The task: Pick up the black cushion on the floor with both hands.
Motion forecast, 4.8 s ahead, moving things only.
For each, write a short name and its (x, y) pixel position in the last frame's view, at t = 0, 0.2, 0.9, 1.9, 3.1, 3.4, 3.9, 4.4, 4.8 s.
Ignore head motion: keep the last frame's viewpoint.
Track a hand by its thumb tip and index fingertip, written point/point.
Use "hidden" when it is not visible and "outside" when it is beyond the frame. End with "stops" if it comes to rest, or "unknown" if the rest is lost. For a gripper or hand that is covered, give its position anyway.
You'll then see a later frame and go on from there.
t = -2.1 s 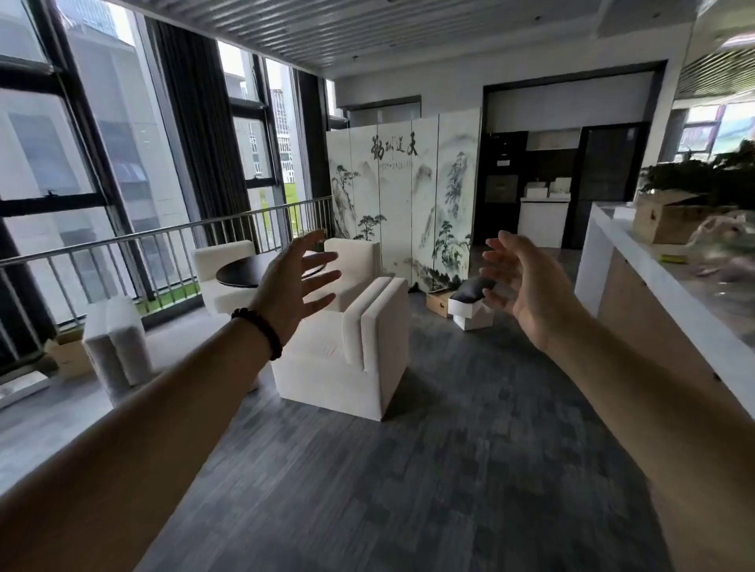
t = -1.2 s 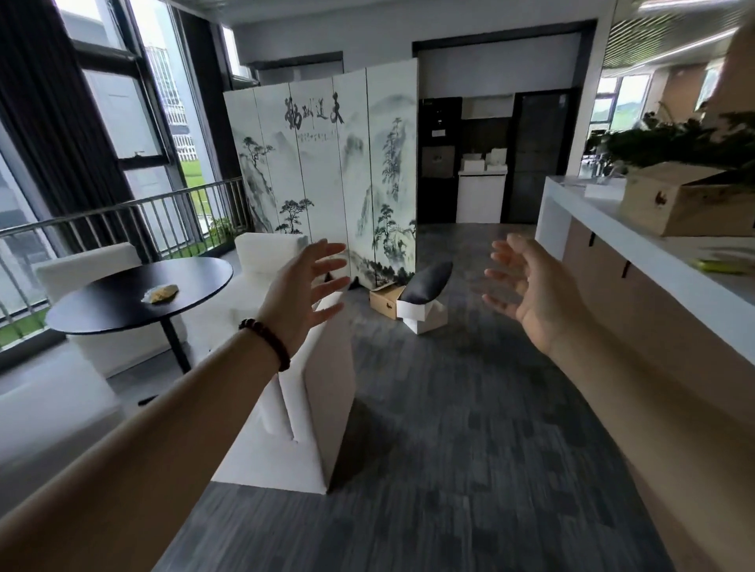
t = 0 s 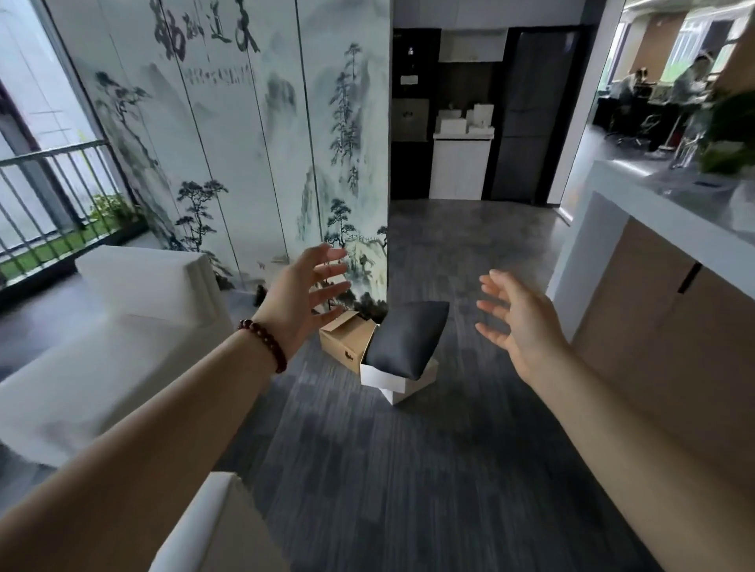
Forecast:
black square cushion: (407, 337) (407, 337) (407, 337) (407, 337) (413, 305) (405, 264) (381, 215) (293, 195) (167, 282)
left hand: (328, 248)/(350, 255) (346, 231)/(359, 238) (370, 213)/(376, 216) (390, 283)/(391, 285) (388, 295)/(391, 300) (378, 250)/(378, 266) (336, 206)/(337, 218) (223, 178)/(226, 197) (22, 249)/(1, 324)
right hand: (489, 272)/(479, 278) (459, 244)/(453, 248) (424, 228)/(423, 234) (422, 288)/(433, 293) (424, 280)/(447, 286) (420, 243)/(442, 250) (396, 189)/(413, 195) (302, 159)/(312, 164) (170, 181)/(168, 191)

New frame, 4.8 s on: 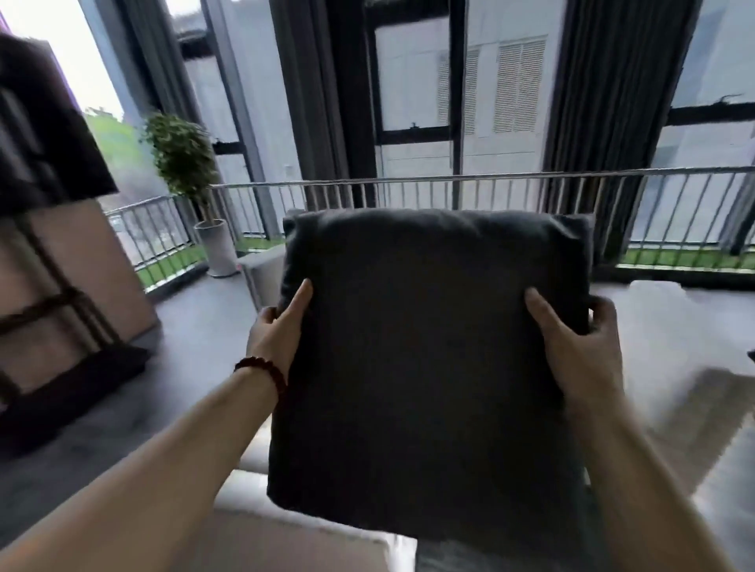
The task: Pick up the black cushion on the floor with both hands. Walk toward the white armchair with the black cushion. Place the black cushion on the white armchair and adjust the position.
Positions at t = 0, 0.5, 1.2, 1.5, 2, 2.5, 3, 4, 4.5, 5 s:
black square cushion: (431, 375) (74, 382) outside outside (57, 252) (170, 216) (243, 200) (313, 230) (329, 268) (331, 275)
left hand: (310, 280)/(307, 309) outside outside outside (8, 215)/outside (159, 191)/(163, 188) (246, 183)/(252, 182) (317, 220)/(319, 224) (334, 261)/(333, 264) (332, 271)/(331, 275)
right hand: (533, 290)/(559, 297) (119, 294)/(139, 289) outside outside/(11, 233) (90, 215)/(112, 215) (200, 193)/(212, 198) (274, 190)/(280, 193) (339, 228)/(346, 235) (353, 270)/(358, 278) (353, 275)/(364, 286)

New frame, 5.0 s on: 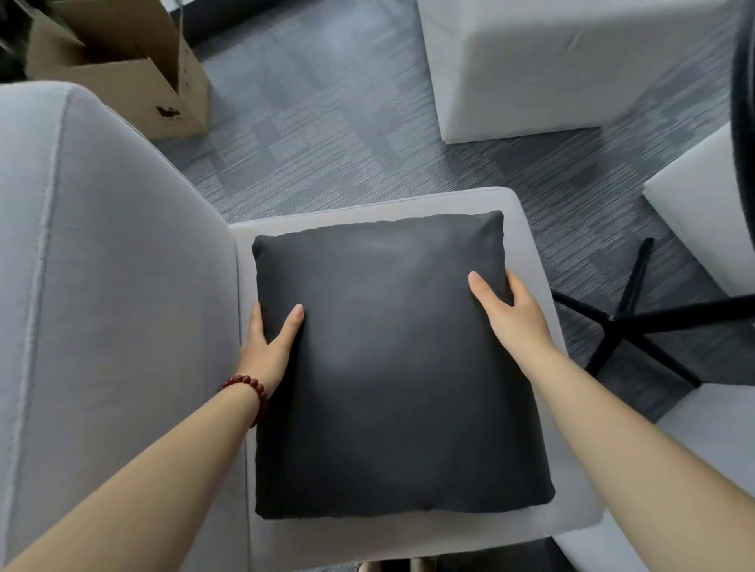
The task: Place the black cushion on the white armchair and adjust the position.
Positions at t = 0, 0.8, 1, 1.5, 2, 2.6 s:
black square cushion: (395, 366) (322, 394) (264, 419) (234, 426) (248, 373) (242, 385)
left hand: (295, 303)/(257, 294) (243, 315)/(217, 335) (226, 313)/(156, 329) (250, 355)/(147, 204) (355, 348)/(370, 304) (390, 307)/(413, 270)
right hand: (472, 272)/(493, 262) (476, 338)/(467, 339) (423, 354)/(411, 358) (444, 359)/(426, 362) (360, 356)/(381, 351) (385, 350)/(409, 358)

